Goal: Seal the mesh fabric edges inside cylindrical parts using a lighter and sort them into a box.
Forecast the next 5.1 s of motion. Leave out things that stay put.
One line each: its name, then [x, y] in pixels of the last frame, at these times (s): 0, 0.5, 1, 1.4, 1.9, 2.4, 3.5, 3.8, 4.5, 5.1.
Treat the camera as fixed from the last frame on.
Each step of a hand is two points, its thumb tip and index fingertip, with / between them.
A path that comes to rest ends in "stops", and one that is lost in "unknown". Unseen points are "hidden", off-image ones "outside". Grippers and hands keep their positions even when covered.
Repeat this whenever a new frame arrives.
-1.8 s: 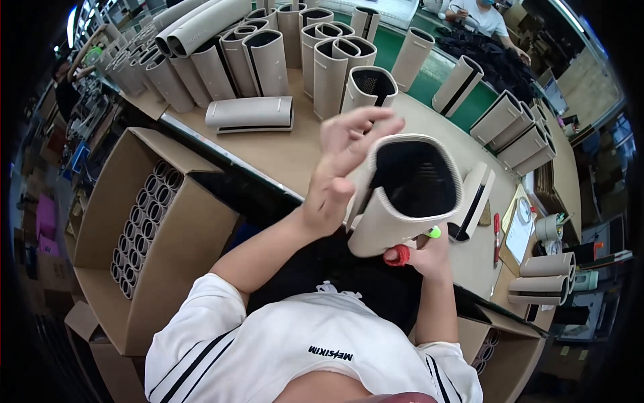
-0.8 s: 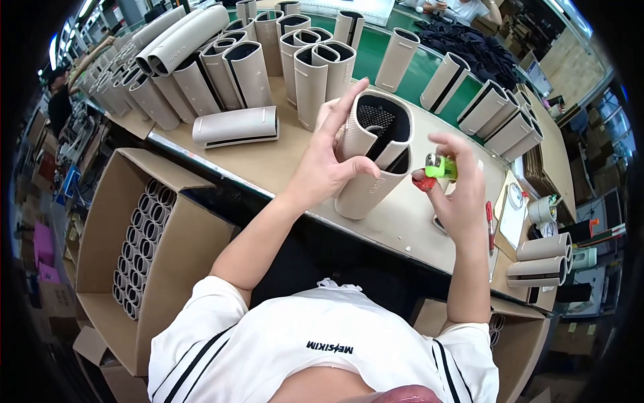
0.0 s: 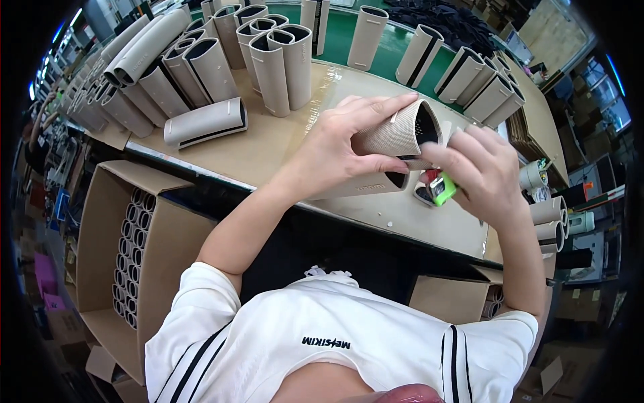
green lighter: [442, 187] [440, 148] [430, 143] [414, 145] [399, 120] [366, 178] [427, 99] [410, 175] [391, 199] [411, 178]
beige mesh speaker shell: [392, 136] [382, 121] [374, 114] [348, 110] [351, 108] [323, 133] [293, 83] stops
beige mesh speaker shell: [367, 181] [368, 177] [365, 172] [349, 169] [357, 164] [347, 125] [319, 77] stops
beige mesh speaker shell: [420, 56] [420, 56] [420, 56] [420, 56] [420, 56] [420, 56] [448, 68] [428, 146] [379, 166] [378, 149]
left hand: [398, 174]/[416, 101] [391, 162]/[390, 85] [386, 157]/[379, 79] [375, 145]/[356, 71] [384, 134]/[371, 76] [330, 135]/[303, 85] [394, 139]/[385, 88] [382, 170]/[373, 102] [359, 192]/[338, 121] [359, 183]/[357, 117]
right hand: [431, 175]/[436, 149] [416, 154]/[433, 135] [408, 144]/[431, 123] [374, 148]/[403, 121] [387, 133]/[410, 97] [343, 178]/[369, 140] [433, 103]/[437, 89] [411, 171]/[419, 144] [387, 197]/[404, 172] [398, 186]/[397, 154]

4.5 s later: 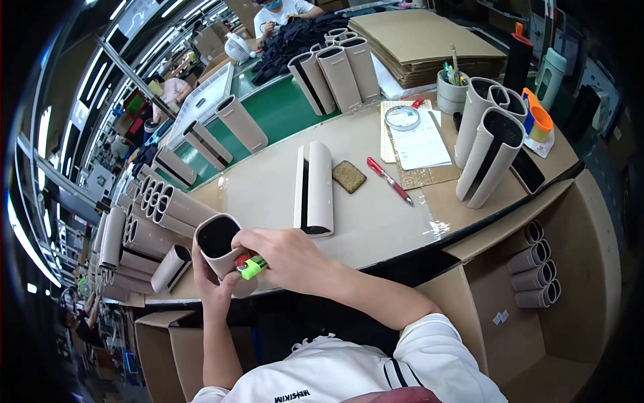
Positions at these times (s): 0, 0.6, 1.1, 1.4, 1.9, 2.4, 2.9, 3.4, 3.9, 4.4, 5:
green lighter: [253, 267] [253, 242] [230, 256] [239, 256] [244, 277] [222, 231] [262, 243] [232, 248] [250, 256] [267, 253] [263, 121]
beige mesh speaker shell: [224, 252] [200, 250] [177, 277] [177, 278] [182, 271] [182, 259] [179, 273] [192, 279] [193, 305] [199, 264] [214, 186]
left hand: [239, 273]/[203, 235] [240, 266]/[202, 227] [230, 272]/[198, 243] [231, 271]/[199, 244] [238, 267]/[206, 239] [227, 265]/[196, 233] [173, 284]/[198, 238] [236, 298]/[205, 249] [200, 292]/[205, 249] [229, 282]/[191, 244] [242, 204]/[217, 181]
right hand: [256, 266]/[241, 244] [255, 253]/[230, 234] [224, 270]/[226, 250] [233, 269]/[237, 251] [228, 280]/[239, 258] [217, 264]/[223, 241] [258, 263]/[259, 269] [227, 266]/[228, 245] [239, 274]/[242, 258] [251, 263]/[231, 225] [257, 138]/[240, 117]

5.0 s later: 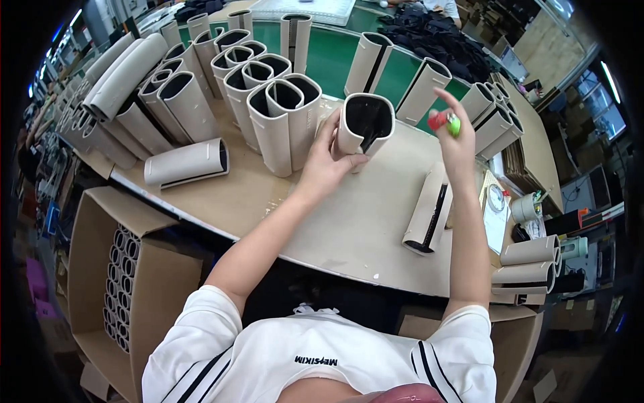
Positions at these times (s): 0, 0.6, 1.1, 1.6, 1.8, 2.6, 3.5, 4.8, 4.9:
green lighter: [453, 124] [446, 229] [408, 252] [396, 280] [399, 280] [389, 256] [389, 243] [381, 244] [376, 243]
beige mesh speaker shell: [423, 92] [408, 192] [345, 240] [328, 242] [328, 238] [344, 249] [335, 243] [323, 260] [319, 255]
left hand: [364, 166]/[345, 114] [405, 232]/[397, 155] [360, 254]/[377, 209] [349, 253]/[360, 208] [350, 258]/[357, 205] [346, 272]/[354, 210] [343, 262]/[337, 199] [325, 281]/[328, 221] [321, 278]/[330, 226]
right hand: [430, 126]/[433, 92] [425, 224]/[430, 198] [392, 261]/[409, 242] [369, 268]/[392, 250] [362, 276]/[381, 252] [371, 261]/[389, 241] [362, 251]/[384, 227] [353, 254]/[372, 232] [350, 259]/[372, 235]

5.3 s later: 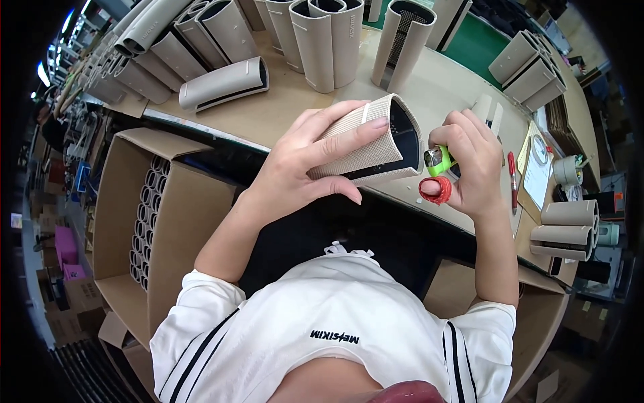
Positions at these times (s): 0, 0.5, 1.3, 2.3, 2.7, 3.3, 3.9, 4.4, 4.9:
green lighter: [438, 160] [440, 189] [524, 133] [430, 121] [383, 63] [489, 99] [121, 224] [125, 206] [185, 281]
beige mesh speaker shell: [314, 47] [314, 47] [314, 47] [314, 47] [314, 47] [355, 113] [129, 237] [138, 224] [195, 283]
beige mesh speaker shell: [345, 41] [345, 41] [345, 41] [345, 41] [345, 41] [366, 33] [111, 226] [123, 218] [187, 274]
beige mesh speaker shell: [402, 46] [402, 46] [398, 68] [393, 74] [387, 41] [464, 70] [114, 204] [124, 178] [189, 246]
beige mesh speaker shell: [364, 143] [395, 146] [520, 88] [380, 111] [377, 71] [457, 125] [145, 219] [158, 199] [201, 249]
bunch of nested beige speaker shells: [282, 28] [282, 28] [282, 28] [282, 28] [282, 28] [230, 105] [105, 283] [166, 293] [179, 291]
left hand: [358, 183]/[386, 121] [393, 172]/[378, 109] [416, 99]/[380, 38] [381, 144]/[356, 67] [289, 29]/outside [286, 106]/[238, 52] [107, 273]/[89, 270] [174, 297]/[160, 290] [191, 313]/[188, 294]
right hand: [407, 171]/[427, 140] [398, 189]/[422, 119] [483, 89]/[529, 86] [396, 125]/[409, 91] [379, 70]/[376, 30] [446, 99]/[425, 49] [125, 225]/[111, 234] [131, 212]/[117, 219] [180, 273]/[176, 270]

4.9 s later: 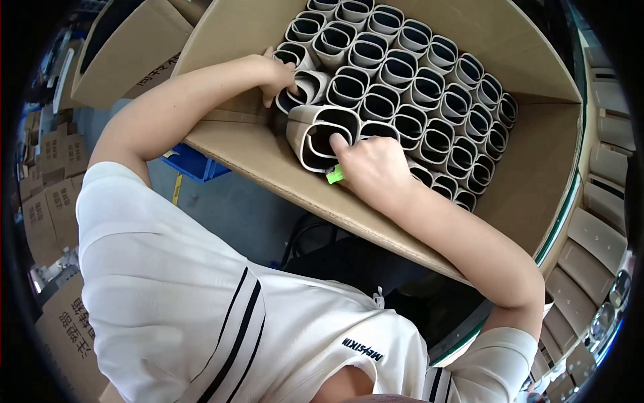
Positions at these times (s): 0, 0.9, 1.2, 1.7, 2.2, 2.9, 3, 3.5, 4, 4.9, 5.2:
green lighter: [335, 174] [498, 343] outside outside outside outside [520, 396] outside outside outside outside
beige mesh speaker shell: [379, 131] [354, 134] hidden hidden hidden hidden hidden hidden hidden hidden hidden
beige mesh speaker shell: [372, 146] [345, 148] hidden hidden hidden hidden hidden hidden hidden hidden hidden
beige mesh speaker shell: [528, 321] [528, 321] [528, 321] [528, 321] [528, 321] [551, 314] [560, 297] [566, 281] [554, 327] stops
bunch of beige speaker shells: hidden hidden outside outside outside outside [512, 392] [525, 382] stops
beige mesh speaker shell: hidden hidden outside outside outside outside outside outside [474, 394] [509, 376] [509, 376]
beige mesh speaker shell: hidden hidden outside outside outside outside outside outside outside [497, 391] [494, 387]
left hand: [262, 106]/[292, 91] [302, 136]/[311, 125] [330, 101]/[318, 87] [439, 353]/[455, 351] [469, 367]/[474, 374] [527, 326]/[565, 310] [538, 316]/[571, 286] [545, 287]/[568, 265] [448, 402]/[491, 397] [462, 362]/[476, 375] [455, 355]/[468, 362]
right hand: [348, 158]/[355, 154] [469, 314]/[469, 300] outside/[407, 398] outside outside outside [511, 400]/[521, 394] outside outside outside/[497, 402] outside

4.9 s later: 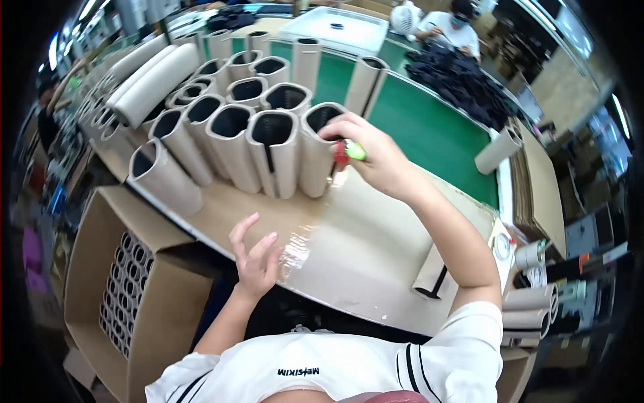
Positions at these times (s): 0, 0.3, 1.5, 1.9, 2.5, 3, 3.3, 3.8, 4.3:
green lighter: [353, 151] [490, 106] [221, 186] [405, 78] [418, 319] [356, 302] [347, 307] [387, 293] [337, 298]
beige mesh speaker shell: [498, 150] [498, 150] [240, 200] [255, 177] [243, 184] stops
beige mesh speaker shell: [365, 88] [365, 88] [365, 88] [388, 95] [335, 250] [294, 283] [286, 283] [306, 296] [281, 289]
left hand: [278, 245]/[270, 226] [288, 248]/[291, 228] [264, 228]/[190, 207] [263, 220]/[201, 198] [336, 308]/[295, 228] [312, 319]/[305, 266] [304, 312]/[324, 287] [321, 320]/[318, 260] [320, 330]/[319, 272]
right hand: [345, 152]/[328, 139] [481, 113]/[479, 93] [240, 156]/[209, 171] [406, 85]/[400, 79] [394, 286]/[364, 275] [337, 319]/[341, 299] [328, 323]/[345, 299] [343, 312]/[353, 289] [324, 313]/[341, 290]

